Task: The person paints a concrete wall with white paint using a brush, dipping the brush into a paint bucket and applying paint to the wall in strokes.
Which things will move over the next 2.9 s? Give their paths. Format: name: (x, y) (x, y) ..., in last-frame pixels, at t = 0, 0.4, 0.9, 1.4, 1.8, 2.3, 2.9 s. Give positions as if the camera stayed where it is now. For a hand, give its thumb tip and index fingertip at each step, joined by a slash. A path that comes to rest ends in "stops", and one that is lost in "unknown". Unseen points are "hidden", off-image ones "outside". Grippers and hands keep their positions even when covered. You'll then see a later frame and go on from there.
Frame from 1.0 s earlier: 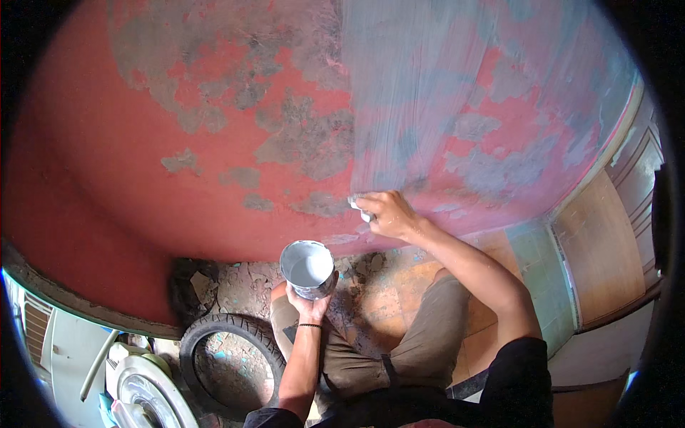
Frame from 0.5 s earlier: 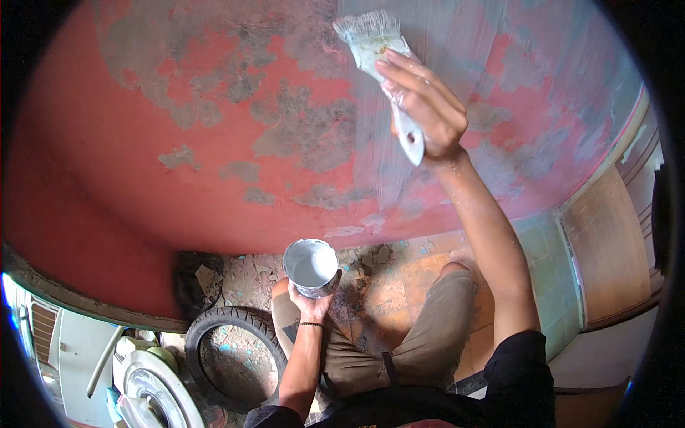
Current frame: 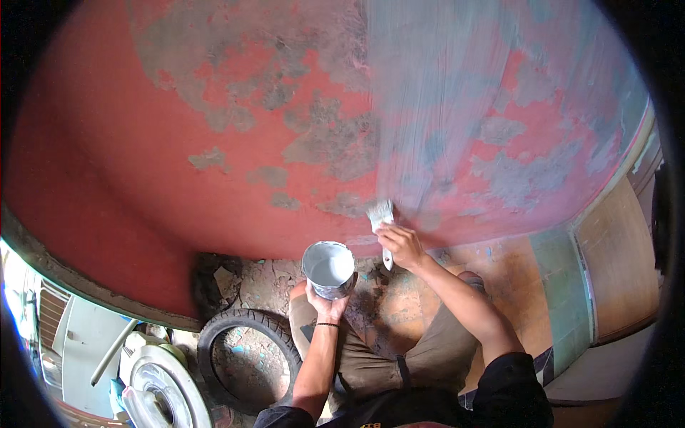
white paintbrush: (383, 228) (412, 153) (380, 207) (379, 214) (401, 106) (377, 217) (389, 163)
right hand: (384, 236)/(379, 234) (423, 161)/(419, 156) (383, 214)/(380, 213) (380, 218)/(376, 213) (395, 109)/(410, 111) (381, 221)/(387, 224) (393, 167)/(384, 158)

